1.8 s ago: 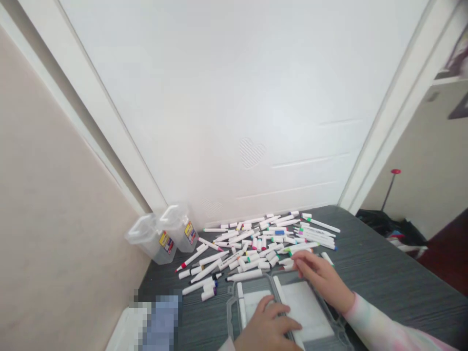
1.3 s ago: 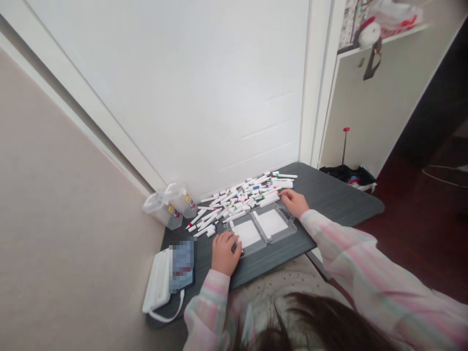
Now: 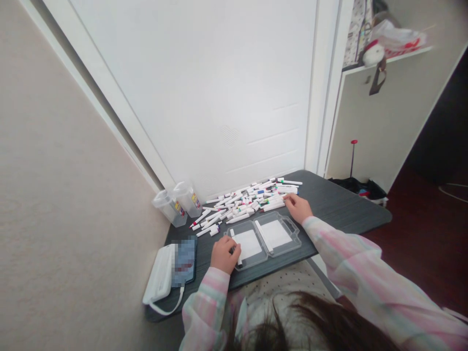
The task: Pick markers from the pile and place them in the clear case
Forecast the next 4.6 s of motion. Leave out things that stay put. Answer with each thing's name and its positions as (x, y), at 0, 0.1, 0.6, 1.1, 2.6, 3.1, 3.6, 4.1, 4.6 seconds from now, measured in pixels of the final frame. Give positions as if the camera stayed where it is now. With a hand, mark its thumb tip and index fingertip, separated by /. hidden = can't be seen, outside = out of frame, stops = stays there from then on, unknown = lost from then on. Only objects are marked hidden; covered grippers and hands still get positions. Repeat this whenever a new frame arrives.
white marker with pink tip: (210, 208) (210, 208) (210, 208) (210, 208) hidden hidden hidden (218, 206) (227, 211)
left hand: (238, 245)/(237, 252) (238, 246)/(237, 253) (238, 246)/(237, 256) (229, 243)/(228, 254) (222, 201)/(220, 200) (202, 216)/(200, 216) (215, 211)/(213, 209) (218, 203)/(217, 202) (224, 206)/(224, 203)
right hand: (287, 201)/(284, 200) (287, 200)/(284, 200) (282, 203)/(277, 202) (274, 206)/(270, 204) (276, 198)/(272, 195) stops

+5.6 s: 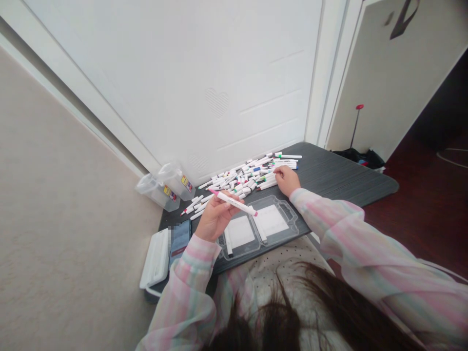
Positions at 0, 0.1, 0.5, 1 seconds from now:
left hand: (232, 205)/(230, 198) (233, 205)/(230, 198) (232, 204)/(231, 196) (240, 198)/(236, 195)

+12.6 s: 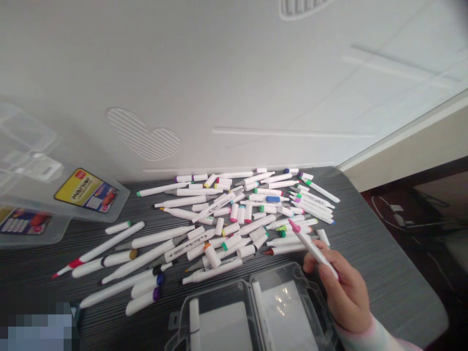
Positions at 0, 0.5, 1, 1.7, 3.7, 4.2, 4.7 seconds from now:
white marker with pink tip: (313, 249) (315, 249) (318, 247) (319, 246) stops
right hand: (319, 268)/(309, 268) (320, 269)/(312, 268) (323, 267)/(315, 267) stops

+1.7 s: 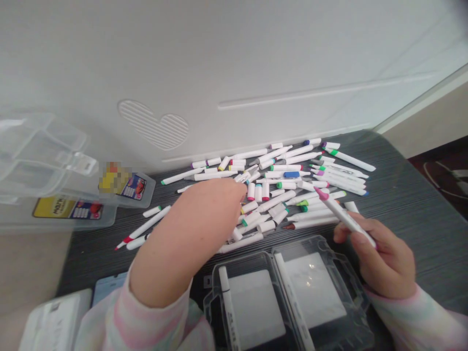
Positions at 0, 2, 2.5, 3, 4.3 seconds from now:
left hand: (233, 203)/(231, 210) (207, 203)/(205, 207) (221, 205)/(217, 210) (225, 201)/(219, 207) (226, 201)/(226, 204)

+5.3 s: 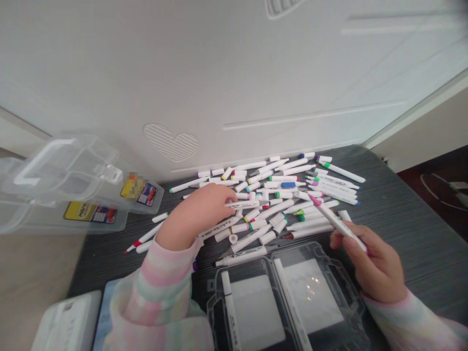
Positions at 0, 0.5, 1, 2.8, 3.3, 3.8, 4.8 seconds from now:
white marker with pink tip: (338, 222) (337, 223) (338, 223) (332, 226) (329, 235) (327, 235) (328, 231)
white cap with black end: hidden hidden hidden (149, 250) (149, 250) (156, 245) (168, 235)
left hand: (233, 207)/(235, 206) (209, 190)/(209, 192) (215, 198)/(219, 200) unknown
right hand: (345, 241)/(336, 243) (343, 241)/(334, 240) (344, 241)/(335, 240) (338, 244)/(333, 240) (338, 256)/(329, 247) (335, 254)/(328, 247) (332, 249)/(328, 244)

